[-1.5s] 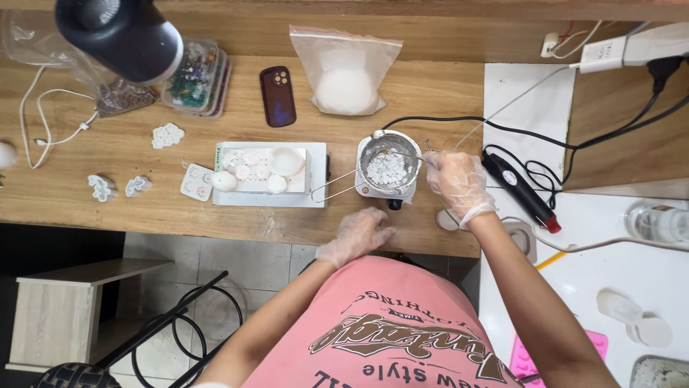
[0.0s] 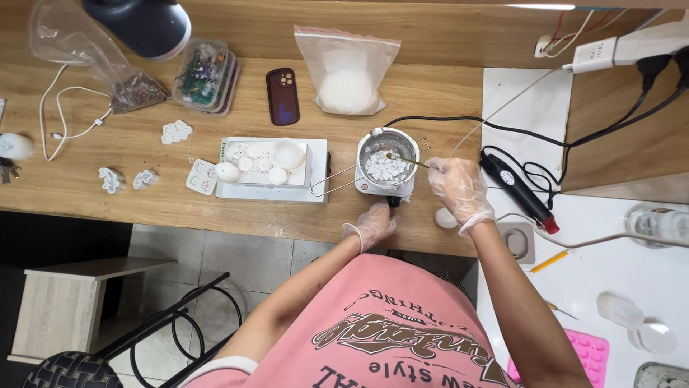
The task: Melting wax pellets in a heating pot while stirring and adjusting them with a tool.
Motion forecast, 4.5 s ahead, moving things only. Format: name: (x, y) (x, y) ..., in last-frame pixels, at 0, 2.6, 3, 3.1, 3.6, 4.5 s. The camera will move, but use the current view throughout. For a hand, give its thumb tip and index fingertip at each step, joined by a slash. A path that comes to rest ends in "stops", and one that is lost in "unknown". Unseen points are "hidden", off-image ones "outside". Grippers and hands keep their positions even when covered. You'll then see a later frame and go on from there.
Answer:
gold metal stirring spoon: (409, 161) (381, 177) (386, 179) (386, 182) (394, 190) (406, 197)
right hand: (433, 166)/(428, 164) (400, 179)/(394, 174) (399, 190)/(399, 178) (399, 194)/(397, 184) (397, 200)/(396, 197) (415, 204)/(412, 203)

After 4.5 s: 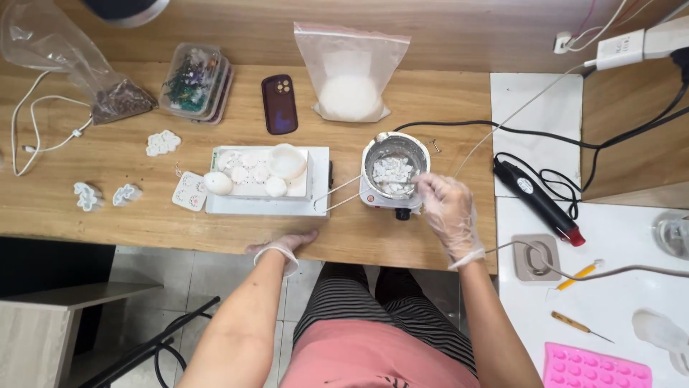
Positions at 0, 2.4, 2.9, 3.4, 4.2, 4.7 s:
gold metal stirring spoon: (407, 182) (401, 162) stops
long white charging cable: (472, 153) (472, 153) (472, 153) (484, 138) (565, 8) (474, 54)
left hand: (306, 220)/(262, 248) (310, 224)/(254, 233) (327, 265)/(302, 254) (582, 184)/(559, 170) (566, 65)/(582, 62) (458, 90)/(460, 79)

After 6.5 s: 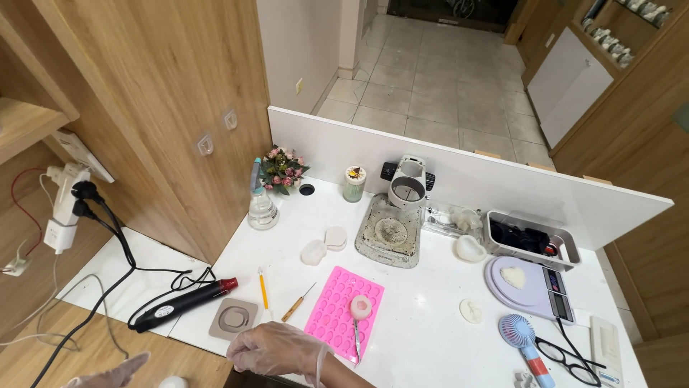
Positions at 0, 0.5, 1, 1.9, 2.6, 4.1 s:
gold metal stirring spoon: (149, 308) (403, 169) (341, 159) (103, 340) (132, 344) (138, 329)
right hand: (238, 365)/(234, 360) (241, 364)/(234, 362) (233, 373)/(228, 372) (81, 361)/(77, 361) (63, 363)/(50, 370) (78, 350)/(71, 358)

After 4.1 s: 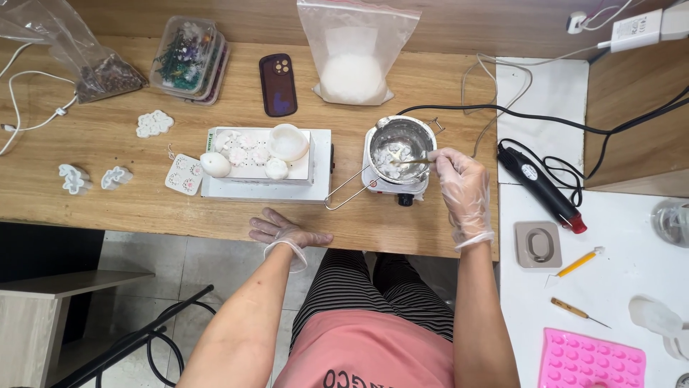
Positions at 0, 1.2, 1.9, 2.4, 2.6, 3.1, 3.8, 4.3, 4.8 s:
gold metal stirring spoon: (428, 157) (430, 173) (434, 149) (419, 140) (414, 142) (405, 145) (405, 153) (407, 150) (412, 170)
metal melting pot with wire handle: (402, 150) (402, 150) (402, 150) (387, 138) (380, 132) (367, 134) (367, 133) stops
left hand: (333, 233)/(265, 214) (334, 231)/(265, 213) (327, 241)/(262, 217) (338, 193)/(324, 185) (341, 190)/(325, 169) (333, 197)/(322, 169) stops
right hand: (440, 158)/(430, 155) (445, 159)/(439, 156) (454, 151)/(451, 148) (438, 141)/(434, 140) (437, 127)/(429, 129) (423, 126)/(424, 132) (424, 136)/(420, 142) (432, 141)/(434, 149) (424, 169)/(432, 179)

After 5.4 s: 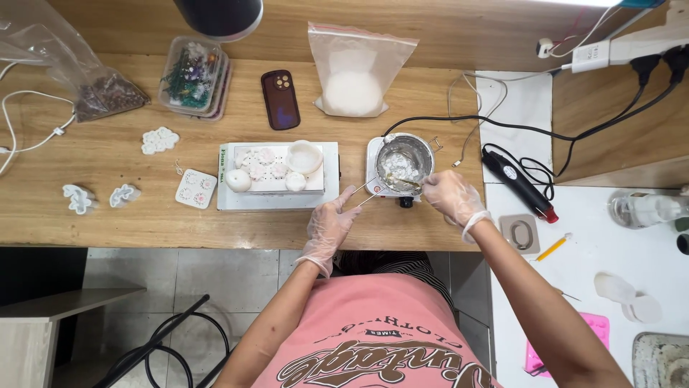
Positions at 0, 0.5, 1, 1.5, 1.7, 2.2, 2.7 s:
gold metal stirring spoon: (407, 181) (408, 191) (391, 180) (405, 163) (420, 176) (415, 166) (404, 177)
right hand: (429, 186)/(426, 188) (428, 196)/(423, 202) (401, 181)/(405, 186) (428, 171)/(421, 171) (429, 175)/(426, 175) (436, 172)/(435, 176) (425, 180)/(417, 175)

